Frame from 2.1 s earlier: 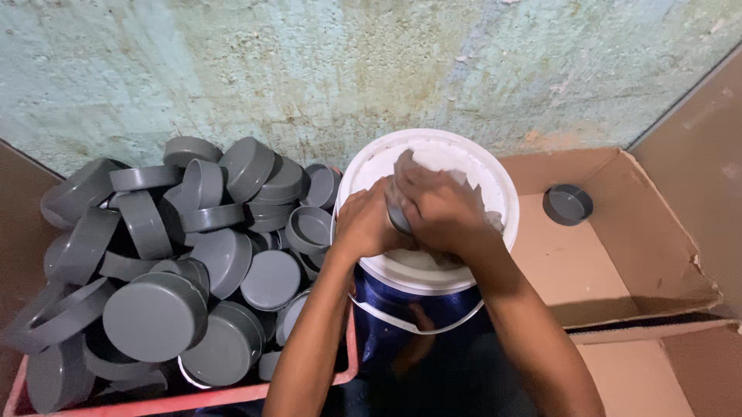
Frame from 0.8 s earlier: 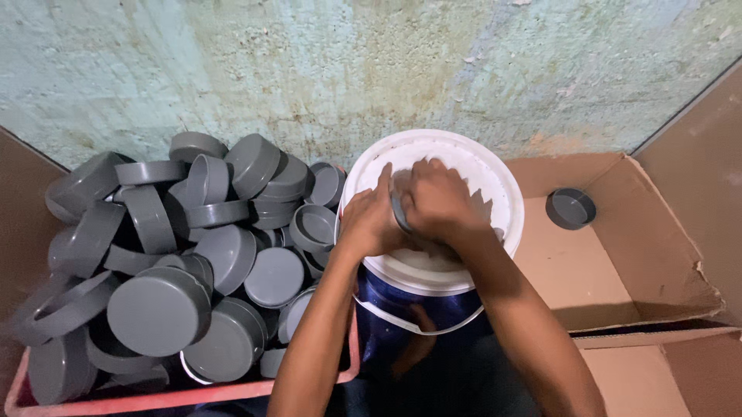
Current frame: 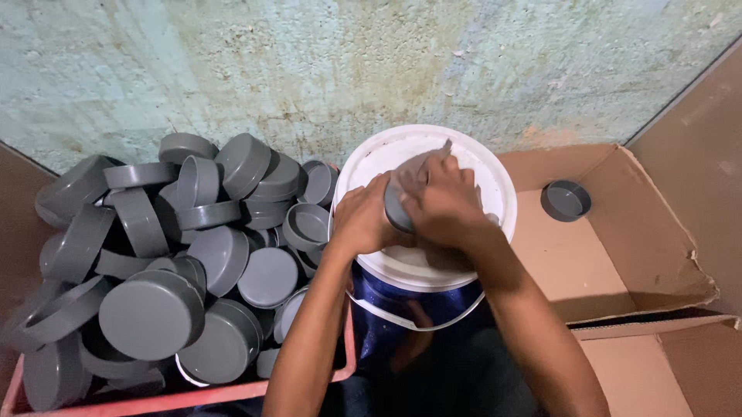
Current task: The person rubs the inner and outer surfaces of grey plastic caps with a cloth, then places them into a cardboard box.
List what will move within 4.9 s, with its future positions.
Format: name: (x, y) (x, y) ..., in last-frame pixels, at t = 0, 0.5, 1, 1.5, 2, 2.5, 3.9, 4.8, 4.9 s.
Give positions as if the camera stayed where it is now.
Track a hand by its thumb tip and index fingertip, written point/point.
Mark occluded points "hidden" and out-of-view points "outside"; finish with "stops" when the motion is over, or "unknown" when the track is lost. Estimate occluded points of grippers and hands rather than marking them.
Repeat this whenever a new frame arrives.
brown-grey cloth: (431, 185) (422, 189) (431, 192) (454, 209) (450, 232) (459, 240) (461, 241) (479, 201) (481, 205)
grey plastic cap: (408, 205) (414, 204) (413, 206) (412, 204) (414, 199) (420, 195) (421, 203) (416, 200) (417, 198)
left hand: (419, 239)/(393, 176) (411, 235)/(397, 174) (404, 235)/(395, 179) (419, 234)/(399, 180) (418, 236)/(397, 178) (404, 235)/(393, 180) (427, 240)/(398, 179) (422, 240)/(389, 171) (423, 235)/(388, 169)
right hand: (407, 199)/(405, 186) (399, 222)/(396, 206) (390, 227)/(394, 197) (405, 192)/(411, 170) (422, 214)/(428, 176) (399, 238)/(394, 202) (461, 195)/(456, 173) (440, 178)/(452, 154) (431, 185)/(452, 165)

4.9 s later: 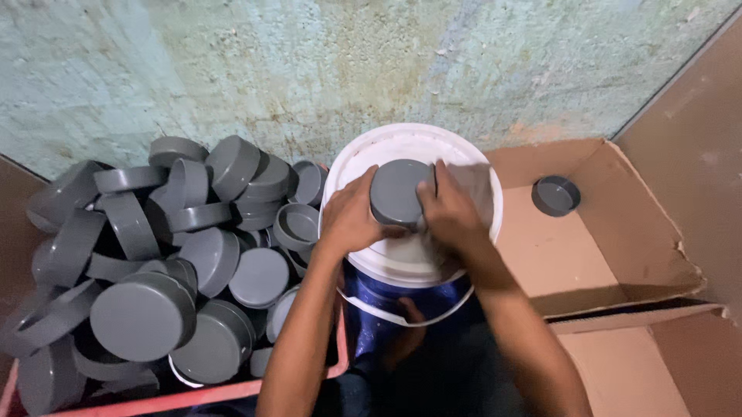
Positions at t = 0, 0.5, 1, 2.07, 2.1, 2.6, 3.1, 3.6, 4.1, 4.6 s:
brown-grey cloth: (467, 199) (456, 211) (438, 189) (438, 209) (437, 207) (444, 224) (443, 215) (447, 186) (461, 213) (448, 201)
grey plastic cap: (402, 193) (401, 194) (400, 200) (403, 203) (402, 203) (397, 197) (404, 205) (411, 207) (406, 213) (407, 214)
left hand: (408, 230)/(373, 166) (408, 234)/(376, 169) (403, 238)/(379, 171) (393, 199)/(386, 168) (392, 199)/(386, 167) (387, 193)/(390, 182) (384, 193)/(390, 170) (386, 194)/(393, 171) (379, 190)/(391, 171) (380, 191)/(392, 174)
right hand: (417, 181)/(438, 160) (434, 176)/(440, 159) (425, 144)/(404, 146) (432, 237)/(427, 230) (427, 237)/(420, 234) (374, 216)/(377, 169) (440, 240)/(458, 178) (451, 176)/(454, 159) (455, 219)/(453, 213) (444, 182)/(442, 172)

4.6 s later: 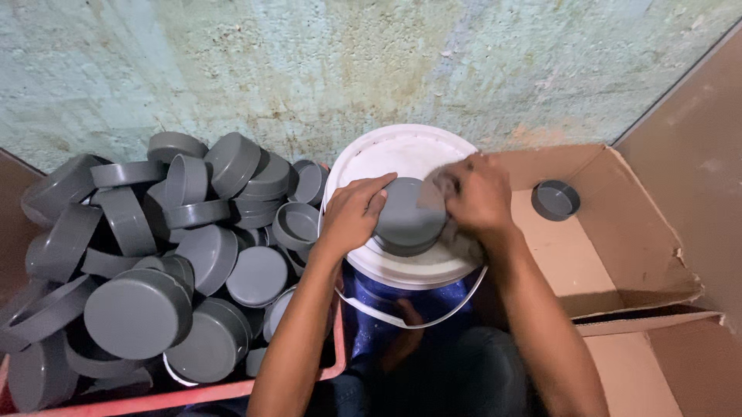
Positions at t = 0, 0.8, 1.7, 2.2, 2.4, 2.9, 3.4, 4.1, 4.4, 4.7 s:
brown-grey cloth: (450, 203) (465, 169) (465, 169) (465, 169) (452, 169) (436, 188) (408, 189) (408, 186) (429, 198) (413, 207)
grey plastic cap: (409, 215) (407, 209) (402, 185) (397, 194) (398, 193) (402, 199) (402, 198) (396, 201) stops
left hand: (383, 192)/(394, 175) (396, 235)/(380, 169) (365, 179)/(365, 173) (387, 187)/(360, 186) (391, 193)/(358, 179) (410, 246)/(377, 151) (393, 223)/(378, 144) (403, 228)/(380, 148) (403, 235)/(379, 152) (405, 236)/(380, 151)
right hand: (446, 183)/(444, 173) (432, 246)/(441, 196) (440, 198)/(438, 201) (438, 201)/(448, 215) (452, 168)/(450, 153) (432, 198)/(435, 184) (370, 220)/(375, 199) (388, 201)/(390, 192) (385, 201)/(389, 202) (394, 189)/(387, 198)

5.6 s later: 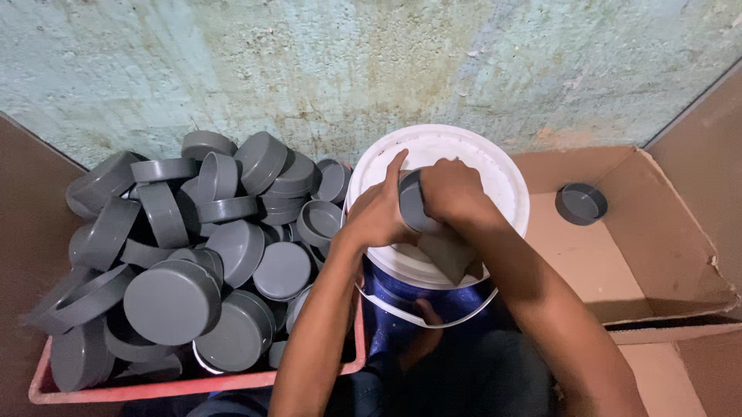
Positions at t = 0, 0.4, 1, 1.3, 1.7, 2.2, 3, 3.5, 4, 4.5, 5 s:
brown-grey cloth: (450, 241) (443, 236) (439, 216) (439, 223) (456, 238) (483, 211) (463, 216) stops
grey plastic cap: (423, 202) (422, 204) (437, 197) (431, 197) (434, 200) (426, 195) (695, 170) (656, 181) (622, 158) (624, 161) (623, 165)
left hand: (425, 236)/(403, 152) (422, 233)/(403, 155) (424, 228)/(404, 155) (416, 233)/(405, 157) (428, 243)/(406, 157) (429, 238)/(392, 149) (663, 220)/(629, 136) (626, 236)/(600, 177) (604, 218)/(578, 177) (598, 210)/(578, 176) (581, 211)/(574, 182)
right hand: (434, 197)/(434, 195) (415, 199)/(415, 205) (422, 268)/(416, 238) (396, 225)/(430, 202) (443, 235)/(436, 231) (480, 209)/(495, 169) (716, 200)/(717, 182) (638, 224)/(647, 211) (617, 208)/(624, 204) (616, 204)/(623, 192) (617, 208)/(623, 198)

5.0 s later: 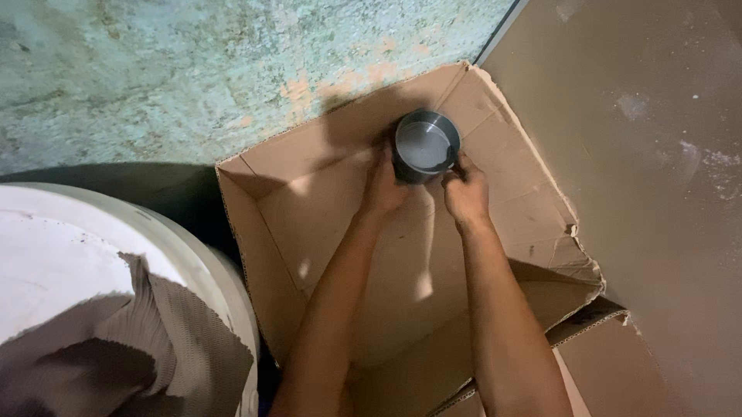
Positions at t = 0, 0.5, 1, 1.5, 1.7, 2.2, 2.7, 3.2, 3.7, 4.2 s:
grey plastic cap: (425, 142) (428, 142) (299, 347) stops
left hand: (406, 178)/(390, 132) (411, 161)/(383, 123) (385, 138)/(375, 129) (437, 217)/(405, 183) (352, 183)/(324, 163) outside unknown
right hand: (448, 170)/(455, 146) (457, 157)/(452, 154) (479, 149)/(468, 157) (453, 187)/(465, 174) (332, 156)/(341, 145) outside outside outside unknown

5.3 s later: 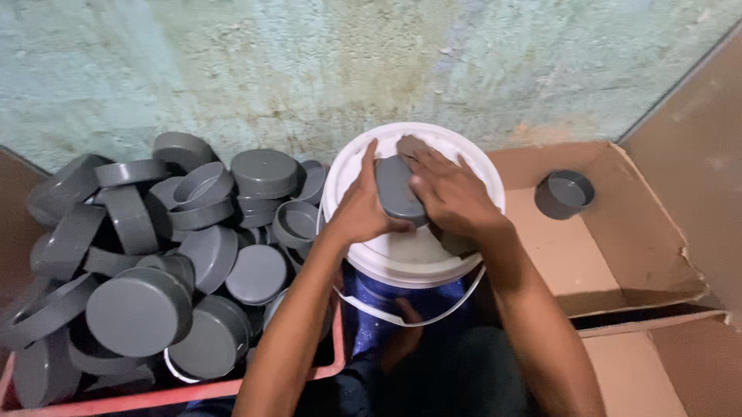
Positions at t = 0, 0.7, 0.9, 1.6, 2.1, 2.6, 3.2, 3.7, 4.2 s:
brown-grey cloth: (443, 191) (439, 173) (428, 166) (406, 177) (396, 188) (415, 180) (403, 197) (421, 180) (399, 178)
left hand: (412, 227)/(374, 140) (417, 226)/(368, 137) (419, 225)/(369, 137) (405, 212)/(368, 138) (406, 215)/(369, 138) (404, 208)/(363, 138) (413, 219)/(366, 137) (391, 201)/(361, 138) (412, 216)/(364, 135)
right hand: (412, 178)/(407, 167) (417, 191)/(416, 179) (400, 178)/(393, 166) (405, 194)/(386, 187) (405, 176)/(405, 159) (406, 211)/(402, 202) (431, 218)/(418, 206) (381, 190)/(374, 170) (391, 176)/(400, 171)

